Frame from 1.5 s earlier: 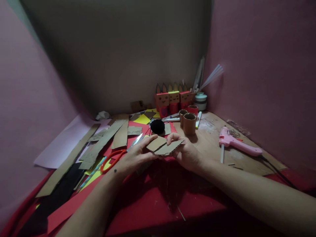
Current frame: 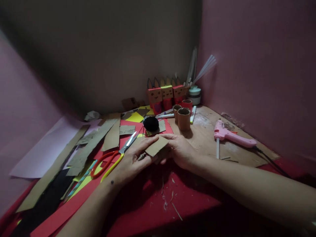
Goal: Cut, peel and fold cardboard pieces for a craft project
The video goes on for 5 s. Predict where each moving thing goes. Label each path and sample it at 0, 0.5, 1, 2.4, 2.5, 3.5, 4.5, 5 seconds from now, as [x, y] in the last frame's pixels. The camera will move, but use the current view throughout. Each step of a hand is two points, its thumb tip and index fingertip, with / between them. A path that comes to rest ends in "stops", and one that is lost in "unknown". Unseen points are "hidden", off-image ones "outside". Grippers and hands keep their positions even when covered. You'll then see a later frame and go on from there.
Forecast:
small folded brown cardboard piece: [157, 147] [155, 147] [154, 149] [155, 157] [153, 159] [152, 172] [154, 165] [157, 155]
left hand: [156, 154]/[159, 136] [150, 143]/[155, 134] [154, 147]/[154, 140] [151, 148]/[153, 153] [152, 150]/[155, 155] [156, 166]/[156, 169] [156, 155]/[154, 158] [153, 154]/[151, 155]
right hand: [160, 147]/[154, 139] [157, 146]/[155, 132] [156, 152]/[152, 140] [152, 168]/[145, 166] [153, 172]/[147, 173] [161, 188]/[154, 194] [154, 176]/[151, 179] [155, 166]/[147, 165]

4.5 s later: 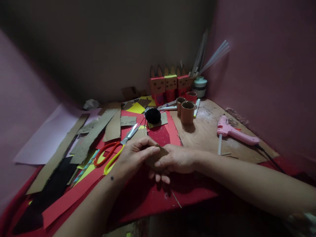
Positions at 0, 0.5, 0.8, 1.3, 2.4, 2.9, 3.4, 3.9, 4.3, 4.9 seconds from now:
small folded brown cardboard piece: [156, 158] [159, 149] [153, 147] [152, 142] [155, 139] [154, 141] [153, 144] [150, 155] [155, 139] [155, 137]
left hand: [158, 149]/[156, 152] [155, 148]/[153, 148] [151, 142]/[145, 148] [157, 147]/[153, 128] [152, 139]/[154, 134] [147, 137]/[148, 144] [150, 139]/[152, 145] [151, 139]/[150, 145] [154, 142]/[147, 147] [159, 144]/[159, 136]
right hand: [156, 168]/[152, 171] [158, 160]/[149, 158] [155, 153]/[150, 155] [157, 146]/[151, 149] [156, 144]/[151, 144] [152, 148]/[151, 148] [152, 152]/[153, 156] [151, 158]/[152, 164] [153, 144]/[153, 149] [154, 146]/[153, 149]

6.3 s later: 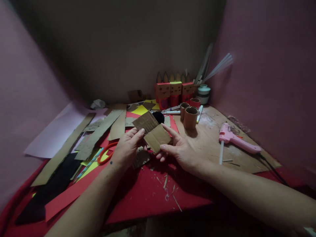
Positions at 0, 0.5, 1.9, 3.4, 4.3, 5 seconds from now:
small folded brown cardboard piece: [154, 133] [164, 146] [161, 156] [158, 143] [158, 142] [162, 141]
left hand: [148, 130]/[151, 130] [149, 144]/[158, 137] [153, 137]/[155, 131] [154, 138]/[152, 136] [152, 136]/[151, 137] [151, 141]/[152, 142]
right hand: [159, 149]/[159, 128] [167, 145]/[170, 148] [158, 149]/[154, 145] [156, 147]/[154, 149] [158, 149]/[156, 154] [161, 146]/[154, 139]

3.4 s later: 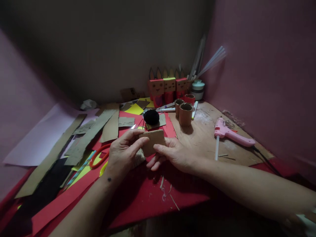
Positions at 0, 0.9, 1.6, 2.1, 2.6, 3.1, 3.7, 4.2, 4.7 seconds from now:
left hand: [148, 138]/[145, 135] [145, 136]/[145, 137] [145, 141]/[146, 142] [148, 139]/[146, 140] [150, 139]/[144, 139] [152, 138]/[152, 134] [149, 138]/[153, 138] [147, 136]/[151, 132] [153, 145]/[149, 144]
right hand: [151, 146]/[148, 149] [152, 149]/[151, 154] [156, 145]/[148, 139] [153, 143]/[152, 144] [154, 142]/[154, 146] [158, 135]/[150, 132] [160, 136]/[152, 136] [158, 140]/[152, 133] [162, 128]/[154, 133]

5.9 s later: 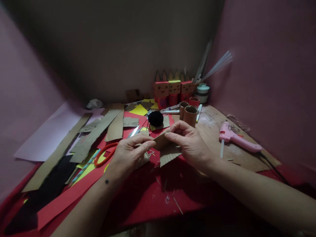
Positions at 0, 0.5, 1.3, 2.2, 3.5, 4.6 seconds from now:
small folded brown cardboard piece: [166, 146] [164, 156] [163, 160] [162, 161] [161, 163] [162, 153]
left hand: [156, 143]/[156, 146] [154, 147]/[158, 147] [156, 147]/[159, 152] [155, 149]/[155, 154] [157, 146]/[157, 153] [160, 148]/[159, 155]
right hand: [165, 134]/[171, 136] [161, 138]/[159, 143] [164, 146]/[161, 152] [166, 149]/[164, 154] [168, 150]/[163, 153] [161, 151]/[158, 149]

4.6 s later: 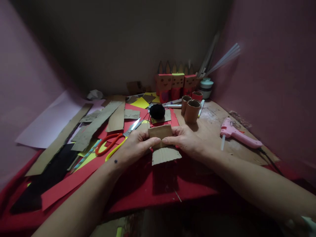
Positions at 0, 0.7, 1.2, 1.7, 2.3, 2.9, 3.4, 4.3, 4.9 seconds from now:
small folded brown cardboard piece: [162, 144] [163, 141] [164, 130] [161, 130] [162, 132] [162, 139] [162, 136] [154, 131] [155, 131]
left hand: [160, 139]/[159, 146] [156, 135]/[157, 133] [160, 137]/[160, 138] [156, 135]/[156, 136] [160, 133]/[155, 120] [159, 134]/[159, 137] [157, 135]/[160, 136] [155, 133]/[153, 134] [153, 135]/[152, 137]
right hand: [162, 143]/[158, 141] [161, 139]/[157, 133] [160, 134]/[155, 127] [174, 115]/[156, 128] [162, 130]/[157, 132] [162, 133]/[162, 133] [162, 137]/[163, 136] [168, 131]/[168, 131] [167, 131]/[168, 129]

